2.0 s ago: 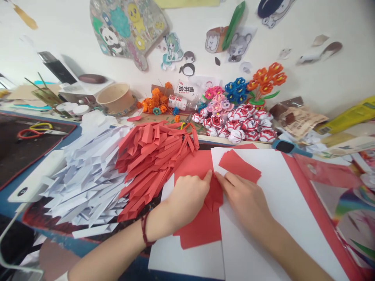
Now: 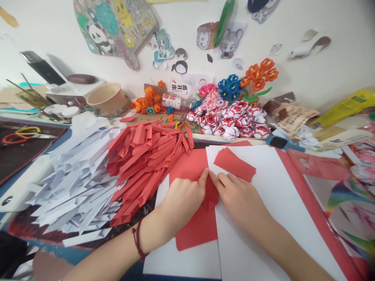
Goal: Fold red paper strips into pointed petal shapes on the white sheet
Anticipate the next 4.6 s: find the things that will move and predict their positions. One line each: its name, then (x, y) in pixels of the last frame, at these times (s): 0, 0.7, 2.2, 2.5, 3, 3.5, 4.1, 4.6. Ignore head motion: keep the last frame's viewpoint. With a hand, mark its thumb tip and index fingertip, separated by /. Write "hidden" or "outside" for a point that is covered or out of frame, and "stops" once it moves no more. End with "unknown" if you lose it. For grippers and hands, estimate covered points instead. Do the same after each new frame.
folded red paper strip: (210, 192) (211, 192) (210, 192) (209, 192) (207, 191) (209, 191) (212, 183) (215, 172)
left hand: (191, 188)/(205, 168) (190, 189)/(204, 169) (192, 189)/(204, 169) (190, 188)/(200, 172) (189, 176)/(191, 177) (203, 174)/(198, 179) (211, 170)/(204, 176) (209, 173)/(201, 177)
right hand: (229, 185)/(212, 172) (229, 186)/(212, 172) (217, 182)/(212, 173) (218, 182)/(212, 173) (218, 182)/(212, 173) (223, 178)/(223, 186) (222, 172)/(231, 188) (232, 165)/(233, 181)

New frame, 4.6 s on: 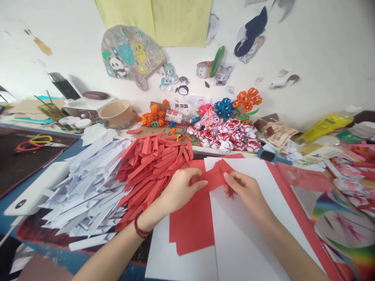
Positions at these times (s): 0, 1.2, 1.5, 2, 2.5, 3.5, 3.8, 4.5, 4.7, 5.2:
left hand: (207, 181)/(200, 184) (197, 178)/(198, 176) (198, 174)/(199, 177) (199, 174)/(204, 175) (202, 177)/(205, 177) (203, 180)/(207, 180) (203, 183)/(206, 183) (202, 184)/(205, 186) stops
right hand: (226, 174)/(228, 188) (217, 181)/(217, 180) (217, 176)/(219, 180) (218, 178)/(218, 178) (220, 179)/(221, 182) (223, 180)/(220, 184) (223, 181)/(220, 185) (226, 183)/(220, 182) (229, 183)/(224, 185) (229, 183)/(225, 188)

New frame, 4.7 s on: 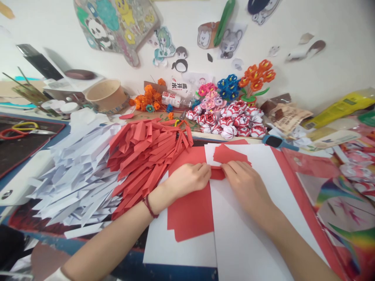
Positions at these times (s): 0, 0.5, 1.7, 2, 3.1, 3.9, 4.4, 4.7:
left hand: (202, 172)/(205, 174) (202, 172)/(205, 174) (203, 171)/(206, 172) (202, 172)/(204, 174) (200, 173)/(203, 174) (210, 170)/(207, 169) (214, 172)/(212, 176) (208, 167)/(207, 173)
right hand: (230, 171)/(225, 173) (231, 171)/(226, 175) (221, 173)/(217, 171) (222, 174)/(216, 173) (232, 175)/(222, 170) (221, 170)/(219, 171) (224, 172)/(226, 180) (226, 172)/(228, 177)

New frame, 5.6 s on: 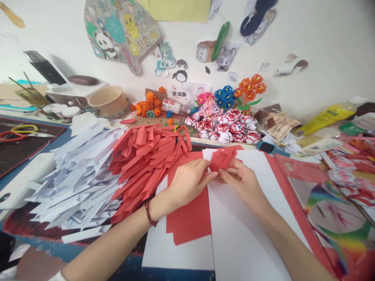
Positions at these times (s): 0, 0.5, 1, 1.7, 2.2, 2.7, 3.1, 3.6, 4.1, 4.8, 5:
folded red paper strip: (218, 162) (212, 173) (214, 178) stops
left hand: (214, 173)/(210, 170) (203, 171)/(201, 175) (204, 173)/(209, 172) (206, 172)/(211, 173) (204, 172)/(211, 175) (210, 176)/(211, 176) (210, 178)/(210, 177) (209, 179)/(207, 181) (207, 180)/(206, 180) (206, 178)/(204, 182) (206, 179)/(204, 183)
right hand: (220, 170)/(218, 165) (221, 170)/(223, 168) (223, 176)/(219, 173) (224, 175)/(219, 176) (225, 174)/(220, 180) (226, 176)/(221, 181) (222, 177)/(219, 180) (224, 179)/(220, 185) (227, 182)/(220, 186) stops

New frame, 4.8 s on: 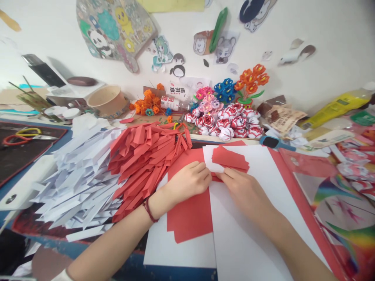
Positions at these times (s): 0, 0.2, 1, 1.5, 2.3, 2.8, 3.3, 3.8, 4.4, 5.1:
left hand: (206, 176)/(205, 180) (206, 177)/(205, 180) (203, 174)/(201, 180) (209, 173)/(207, 172) (203, 179)/(202, 184) (206, 180)/(206, 183) (208, 178)/(208, 180) (210, 181)/(207, 182) (211, 179)/(209, 181) (204, 178)/(205, 183)
right hand: (228, 179)/(222, 183) (228, 180)/(220, 181) (235, 182)/(223, 179) (224, 176)/(220, 175) (231, 179)/(232, 186) (225, 183)/(225, 182) (222, 179)/(222, 181) (224, 179)/(223, 183) (224, 179)/(221, 184) (232, 180)/(229, 187)

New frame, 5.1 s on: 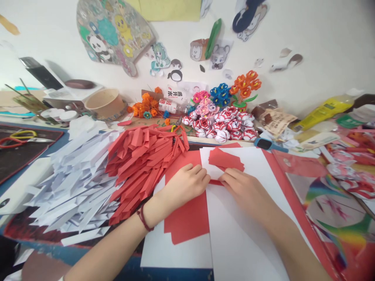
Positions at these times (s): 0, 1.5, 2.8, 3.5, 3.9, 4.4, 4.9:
folded red paper strip: (215, 182) (213, 177) (212, 177) (153, 153) hidden hidden hidden
left hand: (201, 179)/(201, 184) (202, 178)/(200, 186) (201, 181)/(195, 184) (155, 157)/(150, 166) unknown
right hand: (228, 180)/(225, 188) (230, 178)/(220, 181) (230, 177)/(223, 177) (243, 176)/(240, 173) unknown

